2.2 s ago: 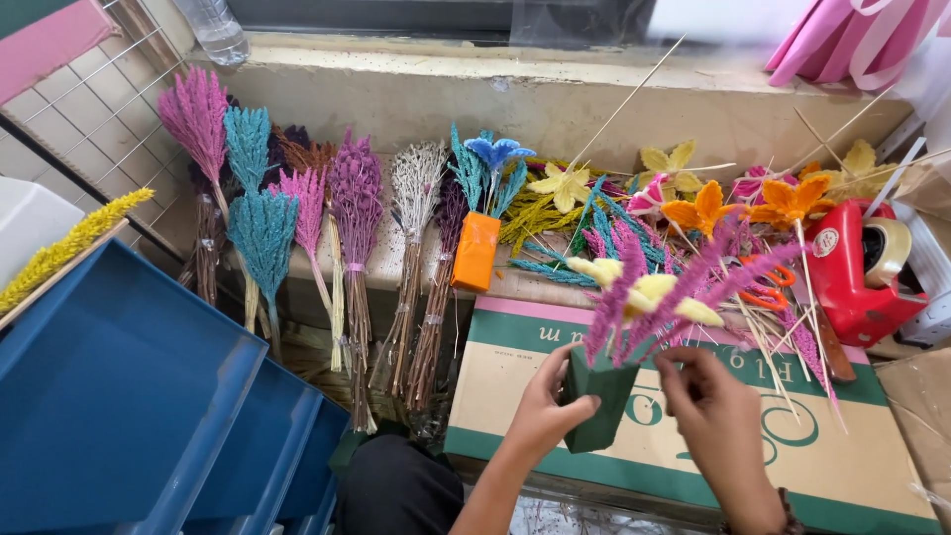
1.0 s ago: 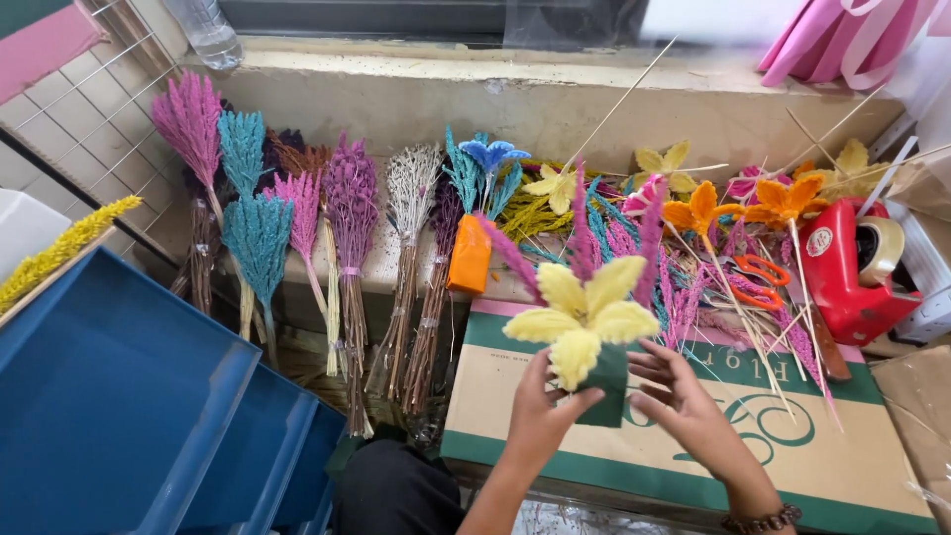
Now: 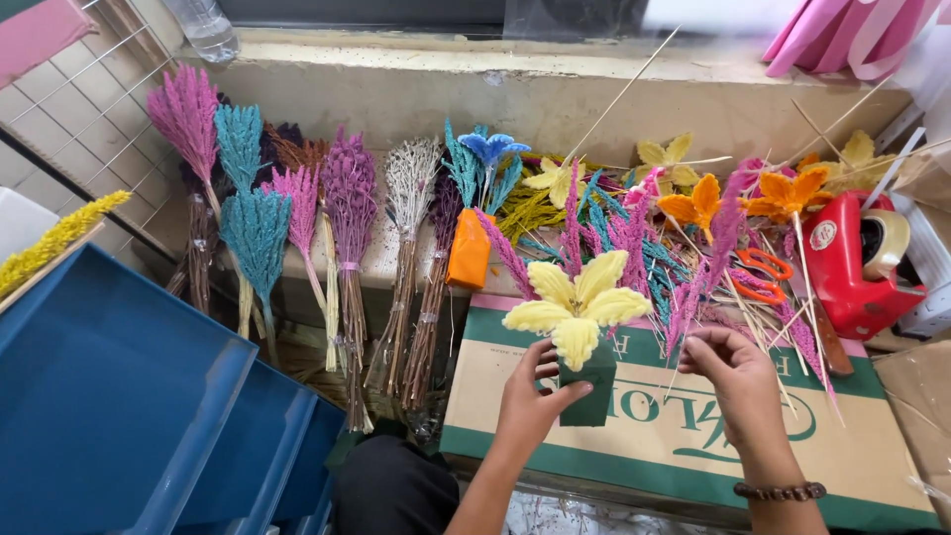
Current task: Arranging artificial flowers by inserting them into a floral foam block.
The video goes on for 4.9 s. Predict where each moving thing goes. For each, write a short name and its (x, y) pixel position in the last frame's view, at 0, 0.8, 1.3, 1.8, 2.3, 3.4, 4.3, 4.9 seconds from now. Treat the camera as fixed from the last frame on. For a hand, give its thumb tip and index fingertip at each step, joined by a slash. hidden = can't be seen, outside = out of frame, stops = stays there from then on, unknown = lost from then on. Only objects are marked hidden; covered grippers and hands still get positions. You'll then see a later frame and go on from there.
green floral foam block with yellow flower: (587, 386) (595, 391) (594, 390) (597, 391) (597, 393) (585, 379) (611, 409) (638, 402)
pink dried grass sprig: (725, 238) (694, 236) (658, 250) (672, 250) (679, 268) (634, 259) hidden hidden
pink dried grass sprig: (679, 317) (679, 317) (679, 317) (679, 317) (679, 317) (692, 290) (666, 322) (468, 274)
left hand: (591, 383)/(563, 342) (601, 390)/(575, 346) (600, 392)/(576, 345) (604, 393)/(577, 345) (604, 391)/(576, 347) (587, 376)/(555, 335) (613, 397)/(601, 363) (540, 343)/(542, 331)
right hand: (688, 343)/(686, 337) (644, 341)/(644, 340) (628, 359)/(626, 360) (644, 342)/(640, 343) (634, 358)/(635, 350) (675, 363)/(673, 361) (679, 372)/(639, 355) (654, 406)/(668, 360)

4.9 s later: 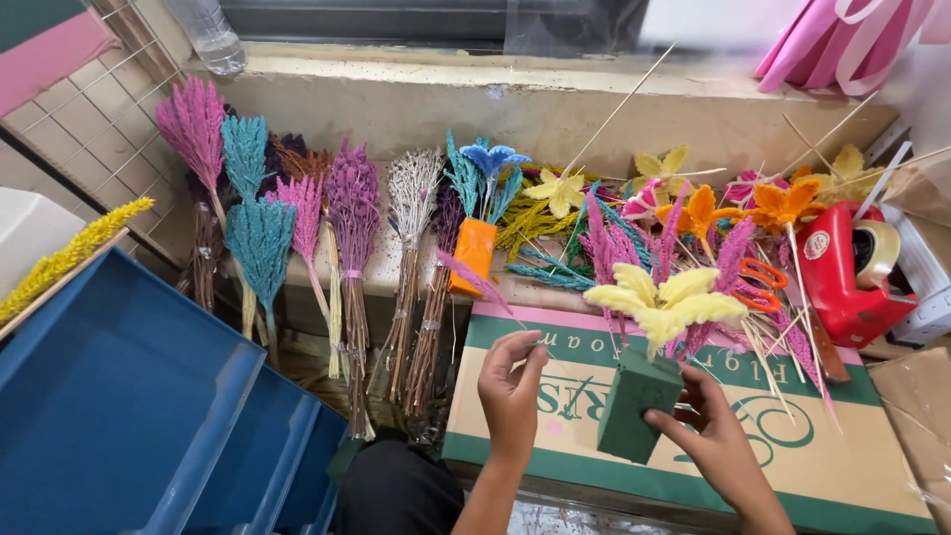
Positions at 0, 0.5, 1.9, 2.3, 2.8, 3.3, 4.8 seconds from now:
green floral foam block with yellow flower: (637, 407) (622, 421) (613, 432) (616, 429) (619, 424) (619, 423) (544, 366)
pink dried grass sprig: (473, 279) (484, 263) (540, 269) (551, 260) (569, 271) (582, 270) hidden
left hand: (540, 349)/(542, 337) (554, 342)/(545, 335) (565, 349)/(533, 351) (575, 359)/(546, 360) (592, 363)/(594, 361) (597, 365)/(595, 368) (554, 363)/(527, 343)
right hand: (653, 412)/(666, 366) (635, 429)/(645, 386) (624, 439)/(633, 399) (628, 438)/(637, 392) (631, 434)/(641, 393) (632, 433)/(640, 388) (683, 385)/(678, 379)

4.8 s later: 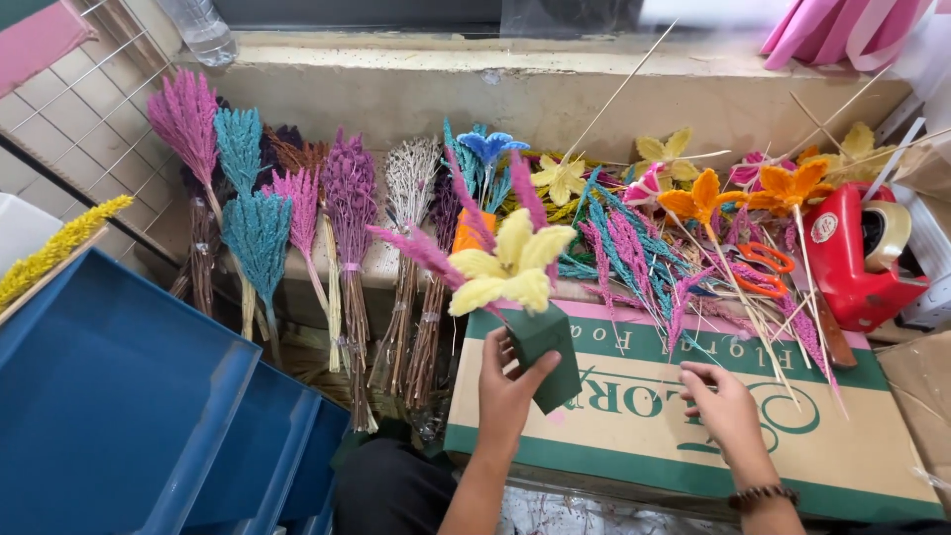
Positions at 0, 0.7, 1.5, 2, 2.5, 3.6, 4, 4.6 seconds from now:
green floral foam block with yellow flower: (544, 357) (531, 359) (543, 360) (567, 367) (567, 369) stops
pink dried grass sprig: (679, 308) (693, 316) (644, 252) (669, 214) (648, 204) (616, 234) (621, 238) (604, 260)
left hand: (553, 354)/(526, 334) (550, 350)/(512, 334) (568, 356)/(528, 334) (599, 372)/(556, 345) (598, 375)/(556, 345) (595, 376)/(558, 346) (597, 379)/(558, 345) (589, 376)/(556, 345)
right hand: (686, 373)/(681, 367) (691, 359)/(713, 346) (631, 331)/(629, 325) (600, 343)/(606, 330) (595, 340)/(601, 331) (584, 355)/(586, 350) (588, 352)/(591, 344) (583, 358)/(583, 351)

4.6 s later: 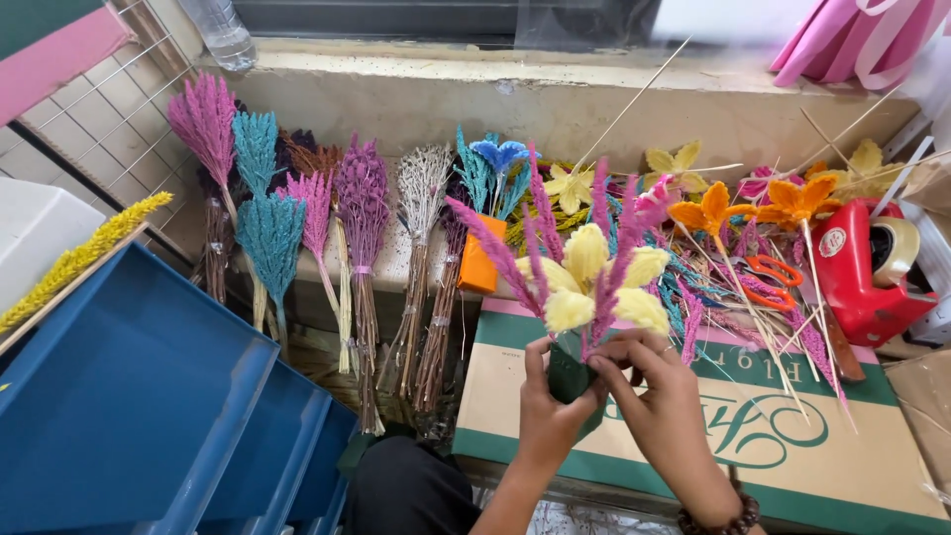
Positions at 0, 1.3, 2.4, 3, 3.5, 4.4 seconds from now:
green floral foam block with yellow flower: (575, 379) (550, 367) (597, 383) (603, 389) stops
pink dried grass sprig: (618, 267) (569, 261) (557, 288) (575, 290) (575, 290) (592, 265)
pink dried grass sprig: hidden (641, 264) (791, 223) (749, 219) (738, 230) (718, 293)
left hand: (602, 381)/(569, 350) (569, 364)/(539, 346) (604, 379)/(577, 338) (611, 386)/(581, 338) stops
right hand: (596, 363)/(596, 357) (676, 309)/(668, 311) (699, 341)/(692, 334) (667, 340)/(661, 335) (658, 347)/(655, 340) (644, 360)/(653, 368)

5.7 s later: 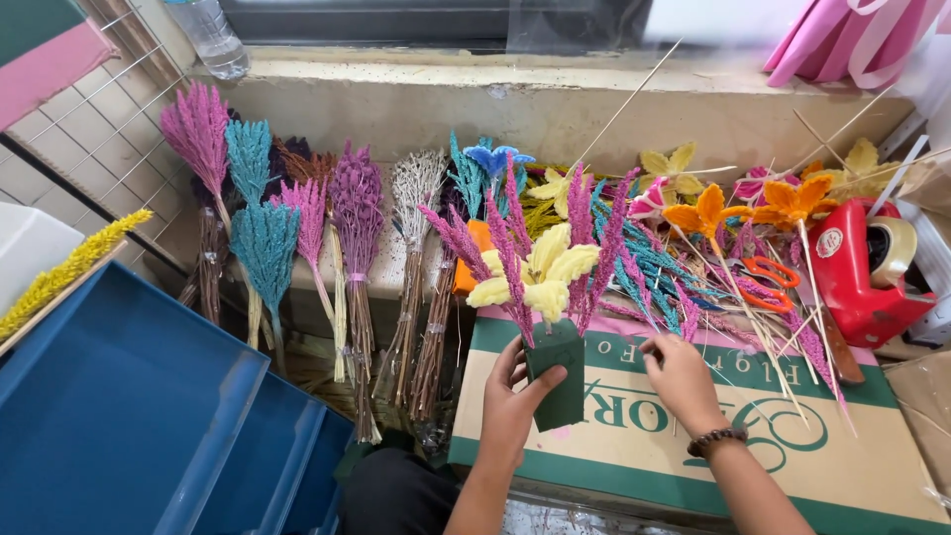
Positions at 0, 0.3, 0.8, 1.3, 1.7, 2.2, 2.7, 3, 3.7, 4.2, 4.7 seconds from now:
pink dried grass sprig: (609, 250) (608, 248) (607, 249) (606, 248) (588, 241) (589, 241) (592, 242) (593, 243) (592, 241) stops
pink dried grass sprig: (639, 282) (650, 278) (697, 371) (615, 327) (612, 354) (602, 380) (610, 379) (638, 357) hidden hidden hidden
right hand: (648, 354)/(641, 353) (647, 361)/(641, 357) (639, 373)/(633, 368) (661, 369)/(658, 363) (684, 373)/(683, 374) (648, 438)/(646, 424) (672, 423)/(665, 421) (680, 415)/(671, 411) (693, 390)/(695, 378) (645, 522)/outside (618, 521)/(611, 534)

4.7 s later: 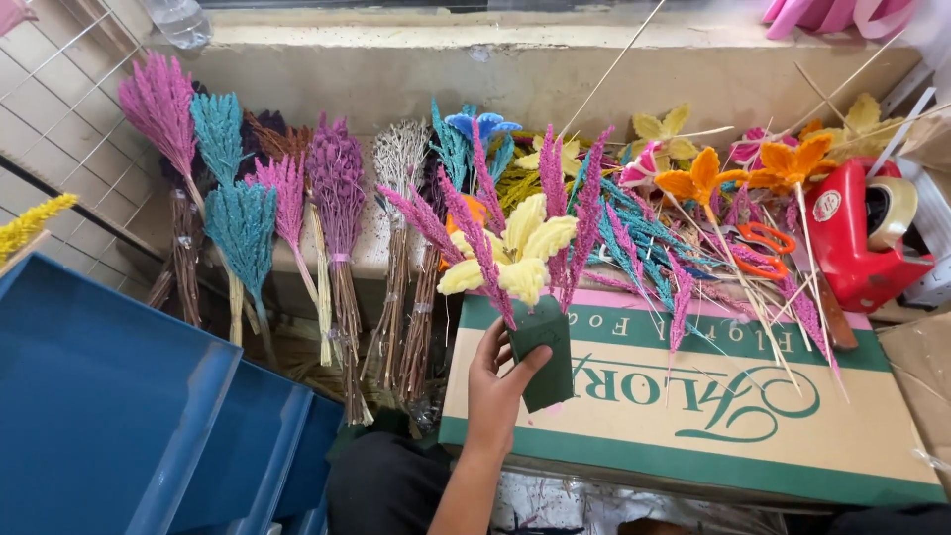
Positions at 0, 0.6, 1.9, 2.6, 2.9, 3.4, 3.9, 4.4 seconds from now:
pink dried grass sprig: (478, 248) (488, 252) (492, 248) (496, 247) stops
pink dried grass sprig: (587, 211) (597, 223) (599, 220) (603, 222) stops
pink dried grass sprig: (681, 303) (680, 308) (595, 328) stops
pink dried grass sprig: (624, 242) (624, 242) (624, 242) (649, 272) (646, 262) (618, 353) (608, 370) hidden
right hand: (610, 495)/(603, 508) (664, 363)/(676, 375) (650, 318)/(654, 311) (665, 306)/(664, 309) (686, 304)/(678, 302) (657, 361)/(647, 369) (668, 341)/(653, 344) (653, 370)/(655, 358)

